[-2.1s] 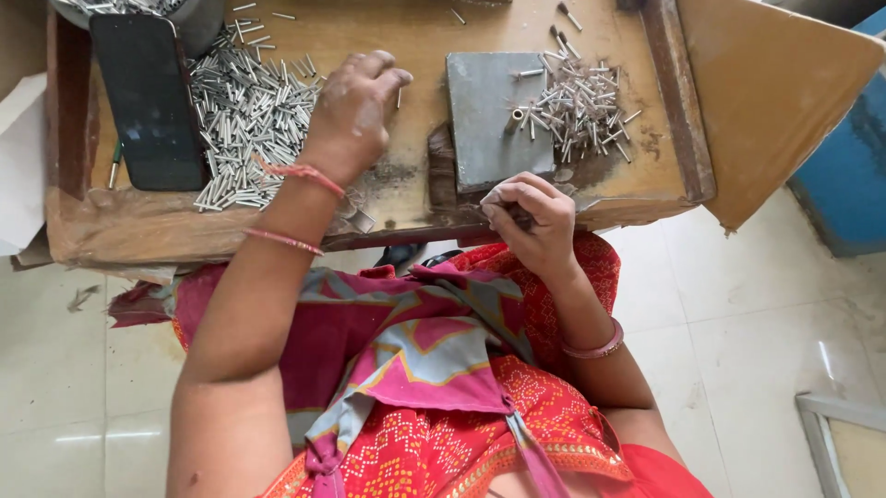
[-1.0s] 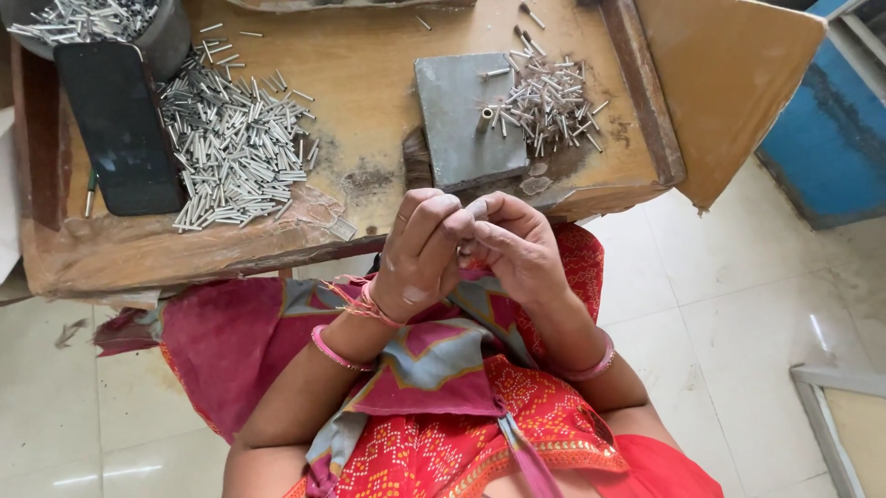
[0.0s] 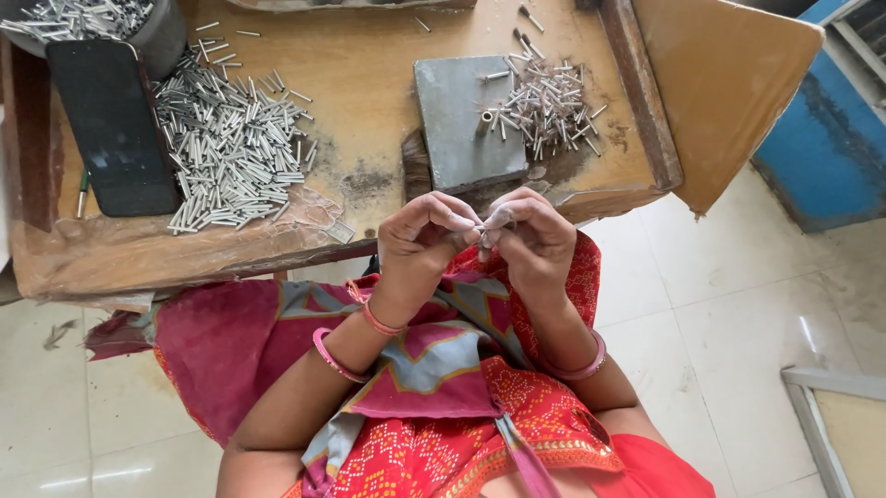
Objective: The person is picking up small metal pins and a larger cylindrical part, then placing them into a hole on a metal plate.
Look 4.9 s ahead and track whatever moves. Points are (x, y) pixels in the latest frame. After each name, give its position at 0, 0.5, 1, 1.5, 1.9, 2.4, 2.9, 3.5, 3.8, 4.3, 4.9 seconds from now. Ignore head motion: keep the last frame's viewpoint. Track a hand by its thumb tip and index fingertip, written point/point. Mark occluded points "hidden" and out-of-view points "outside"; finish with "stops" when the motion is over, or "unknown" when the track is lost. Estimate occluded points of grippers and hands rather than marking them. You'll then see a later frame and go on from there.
left hand: (475, 237)/(465, 230) (475, 232)/(463, 222) (487, 225)/(472, 228) (489, 226)/(473, 226) (494, 227)/(471, 228) (464, 192)/(455, 206) (414, 159)/(415, 147) (392, 113)/(387, 117) (404, 160)/(402, 143) (446, 197)/(446, 160) (457, 206)/(458, 207)
right hand: (495, 228)/(498, 221) (493, 228)/(503, 193) (498, 229)/(501, 221) (497, 224)/(506, 219) (498, 228)/(507, 227) (480, 205)/(485, 195) (504, 112)/(513, 107) (418, 152)/(415, 147) (418, 156)/(419, 144) (461, 180)/(461, 181) (468, 217)/(477, 211)

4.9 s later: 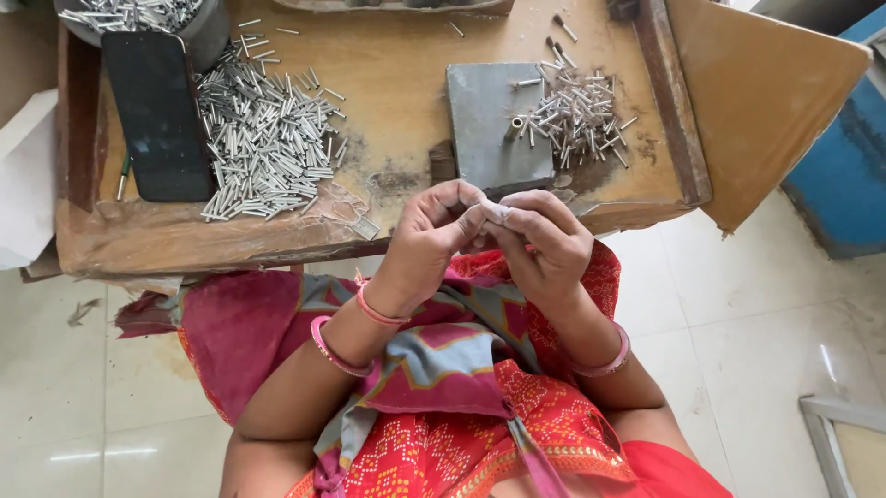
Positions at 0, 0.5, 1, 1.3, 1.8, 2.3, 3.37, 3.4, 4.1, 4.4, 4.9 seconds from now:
hollow brass cylinder: (514, 129) (507, 125) (489, 160) hidden hidden hidden hidden hidden (484, 166) stops
left hand: (481, 208)/(482, 209) (514, 135)/(512, 118) (489, 173)/(481, 161) (489, 176)/(480, 163) (490, 173)/(480, 163) (503, 196)/(497, 162) (370, 210)/(362, 210) (376, 212)/(368, 213) (346, 156)/(332, 147) (352, 165)/(343, 149) (480, 226)/(482, 214)
right hand: (491, 219)/(502, 213) (516, 189)/(513, 182) (504, 150)/(501, 146) (492, 167)/(488, 140) (507, 168)/(494, 140) (532, 160)/(529, 161) (441, 202)/(442, 182) (440, 206)/(440, 182) (480, 221)/(484, 213) (479, 217)/(481, 212) (511, 214)/(502, 214)

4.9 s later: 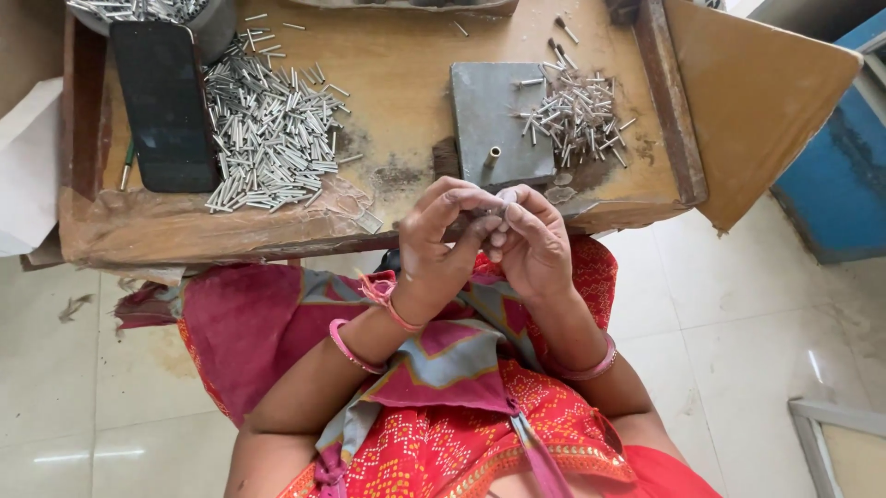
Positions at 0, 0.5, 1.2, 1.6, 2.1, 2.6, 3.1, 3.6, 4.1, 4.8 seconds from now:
left hand: (490, 215)/(493, 202) (487, 246)/(499, 222) (503, 250)/(499, 243) (503, 255)/(491, 248) (501, 255)/(492, 248) (502, 248)/(494, 236) (514, 251)/(500, 249) (517, 251)/(501, 250) (511, 245)/(496, 244) (505, 215)/(469, 135)
right hand: (518, 206)/(509, 206) (514, 246)/(506, 222) (536, 246)/(534, 236) (527, 245)/(526, 238) (516, 247)/(523, 240) (521, 241)/(521, 231) (524, 249)/(532, 242) (529, 246)/(536, 240) (518, 237)/(526, 235) (560, 140)/(560, 140)

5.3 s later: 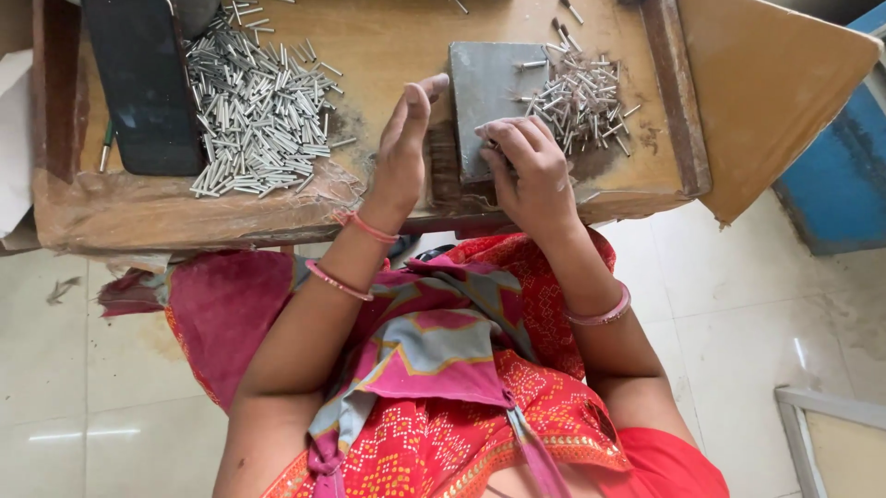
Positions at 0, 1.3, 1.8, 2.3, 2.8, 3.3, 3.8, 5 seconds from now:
hollow brass cylinder: (493, 144) (498, 118) stops
small metal pin: (343, 142) (343, 142) (343, 142) (343, 142) (343, 142) (343, 142) hidden (497, 219)
left hand: (411, 97)/(444, 85) (436, 165)/(436, 156) (467, 209)/(478, 204) (467, 220)/(475, 212) (386, 163)/(378, 167) (443, 196)/(441, 197) (384, 161)/(391, 146) (486, 231)/(483, 225)
right hand: (488, 152)/(486, 129) (462, 154)/(464, 144) (489, 217)/(483, 213) (489, 210)/(497, 207) (446, 180)/(444, 161) (458, 200)/(460, 192) (475, 188)/(473, 181) (522, 226)/(523, 217)

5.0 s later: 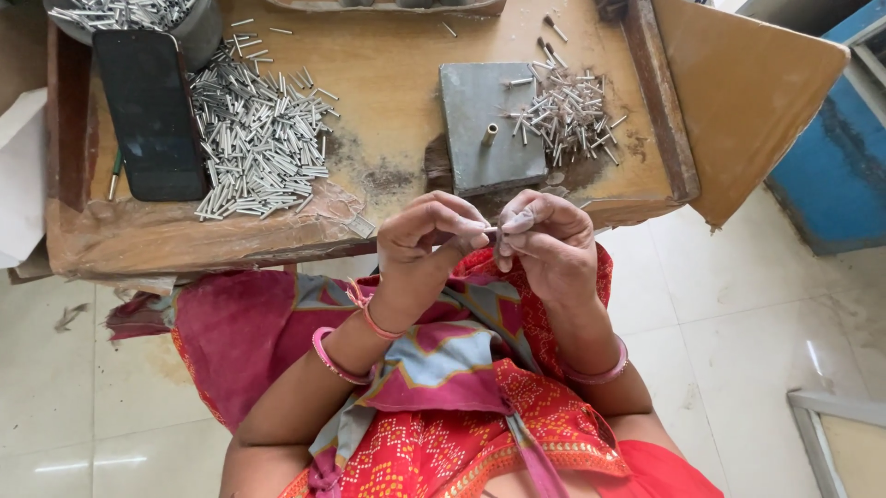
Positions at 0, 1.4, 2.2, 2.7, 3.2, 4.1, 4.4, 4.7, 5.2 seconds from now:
small metal pin: (490, 230) (502, 240) (507, 243) (503, 249) (474, 207) hidden hidden hidden hidden
left hand: (479, 241)/(476, 235) (492, 243)/(483, 241) (502, 242)/(480, 246) (501, 251)/(482, 249) (480, 220)/(464, 214) (410, 112)/(434, 102) (416, 158)/(417, 149) (429, 173)/(426, 163) (466, 230)/(474, 206)
right hand: (515, 236)/(515, 227) (508, 245)/(515, 222) (507, 243)/(518, 239) (510, 246)/(518, 244) (492, 197)/(498, 200) (440, 167)/(430, 153) (440, 168)/(439, 155) (442, 173)/(440, 159) (483, 216)/(473, 209)

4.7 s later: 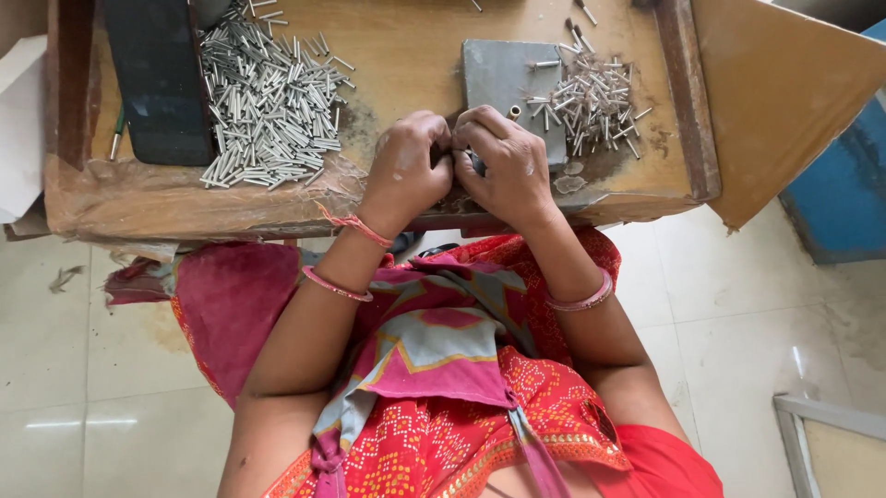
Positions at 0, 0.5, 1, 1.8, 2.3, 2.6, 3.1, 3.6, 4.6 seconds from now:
left hand: (446, 153)/(443, 143) (486, 215)/(498, 192) (490, 209)/(483, 206) (325, 126)/(327, 115) (484, 199)/(500, 189) (491, 214)/(509, 195) (508, 243)/(521, 217) (514, 235)/(505, 227) (512, 225)/(504, 223)
right hand: (460, 154)/(460, 140) (502, 203)/(492, 195) (490, 227)/(504, 194) (500, 196)/(498, 188) (508, 200)/(505, 197) (525, 203)/(516, 205) (527, 239)/(523, 222) (546, 226)/(546, 220) (535, 230)/(538, 219)

